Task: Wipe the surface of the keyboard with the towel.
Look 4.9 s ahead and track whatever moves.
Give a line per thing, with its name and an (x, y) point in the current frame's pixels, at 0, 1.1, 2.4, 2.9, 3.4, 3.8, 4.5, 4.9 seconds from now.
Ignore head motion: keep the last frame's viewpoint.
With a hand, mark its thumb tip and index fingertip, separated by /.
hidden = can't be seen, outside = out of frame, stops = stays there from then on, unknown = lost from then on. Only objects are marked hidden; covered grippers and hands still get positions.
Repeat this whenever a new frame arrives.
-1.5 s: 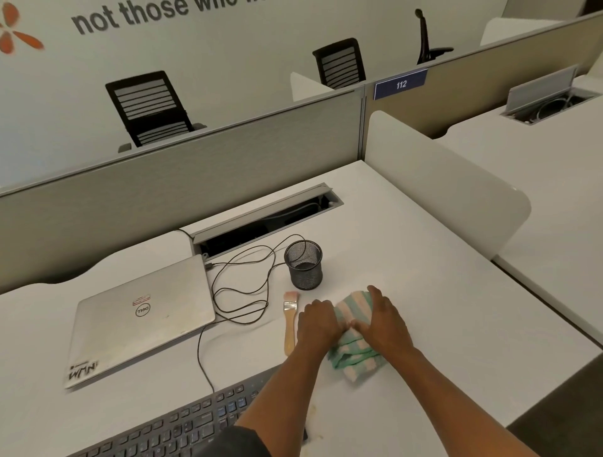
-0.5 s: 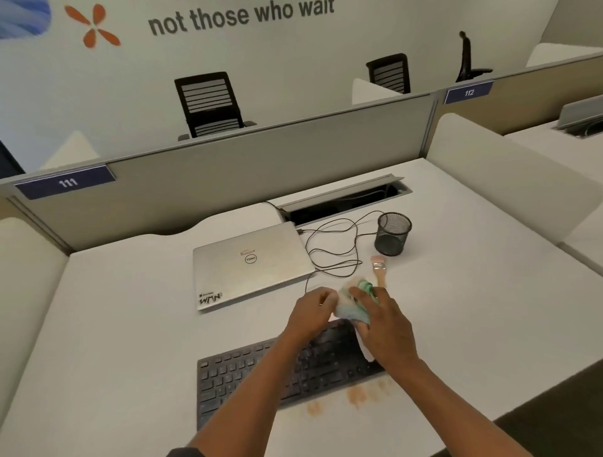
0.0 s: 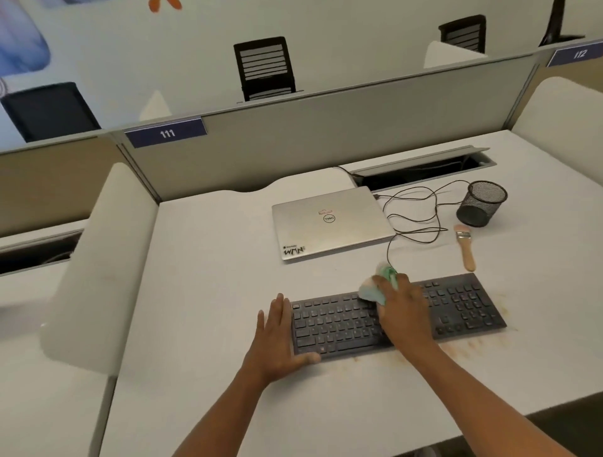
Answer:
green and pink striped towel: (381, 290) (295, 322) (428, 294) (380, 315) (377, 310) (412, 301) (411, 303) (435, 284)
left hand: (322, 358)/(285, 297) (315, 354)/(293, 310) (320, 357)/(286, 308) (320, 357)/(286, 309) (319, 358)/(287, 308) stops
right hand: (383, 307)/(379, 282) (305, 346)/(296, 320) (420, 312)/(427, 288) (397, 339)/(389, 312) (376, 331)/(376, 303) (417, 323)/(412, 296) (427, 325)/(417, 296) (423, 296)/(427, 274)

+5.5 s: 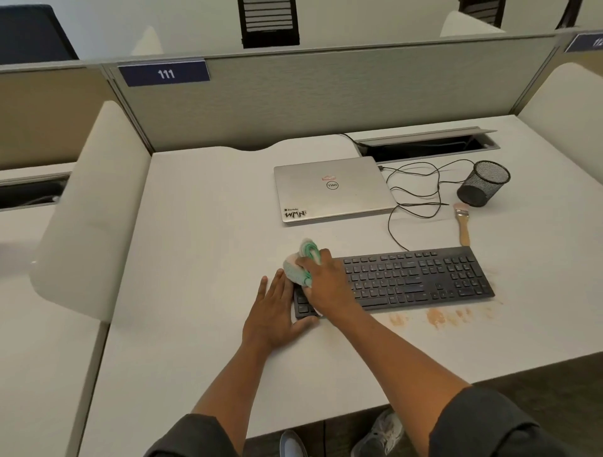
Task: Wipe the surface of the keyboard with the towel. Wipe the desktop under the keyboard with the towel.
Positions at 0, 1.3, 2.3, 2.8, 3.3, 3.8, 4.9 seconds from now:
green and pink striped towel: (304, 268) (494, 246) (525, 247) (533, 240) (514, 244) (524, 276) (382, 290)
dark gray keyboard: (392, 281) (392, 281) (392, 281) (392, 281) (394, 281) (388, 278) (384, 228)
left hand: (318, 313)/(295, 269) (499, 242)/(470, 232) (501, 234)/(489, 229) (520, 220)/(514, 225) (447, 294)/(427, 236) (416, 305)/(422, 244) (409, 252)/(416, 195)
right hand: (307, 285)/(299, 263) (483, 258)/(481, 236) (541, 246)/(534, 232) (522, 231)/(528, 212) (512, 258)/(513, 234) (502, 304)/(515, 269) (393, 306)/(385, 282)

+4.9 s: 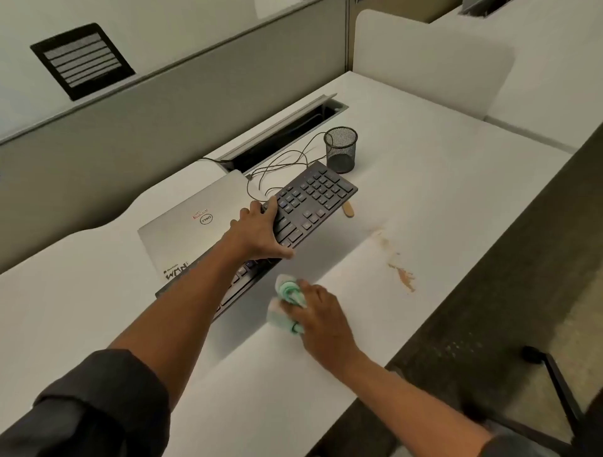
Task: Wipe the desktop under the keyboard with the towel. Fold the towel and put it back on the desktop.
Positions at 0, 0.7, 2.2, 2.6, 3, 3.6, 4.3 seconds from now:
green and pink striped towel: (288, 305) (465, 208) (440, 193) (407, 199) (395, 204) (398, 211) (398, 211)
dark gray keyboard: (262, 243) (268, 269) (265, 291) stops
small wooden-handled brush: (346, 205) (346, 205) (346, 205) (346, 205) (346, 205) (338, 189) (339, 187)
left hand: (294, 255)/(276, 196) (301, 280)/(282, 224) (390, 230)/(373, 208) (408, 187)/(404, 191) (386, 201)/(373, 199) (356, 191)/(346, 186) (344, 197)/(336, 195)
right hand: (305, 316)/(286, 297) (468, 222)/(466, 200) (442, 211)/(440, 179) (402, 212)/(408, 179) (411, 197)/(402, 178) (391, 177)/(386, 172) (360, 183)/(353, 176)

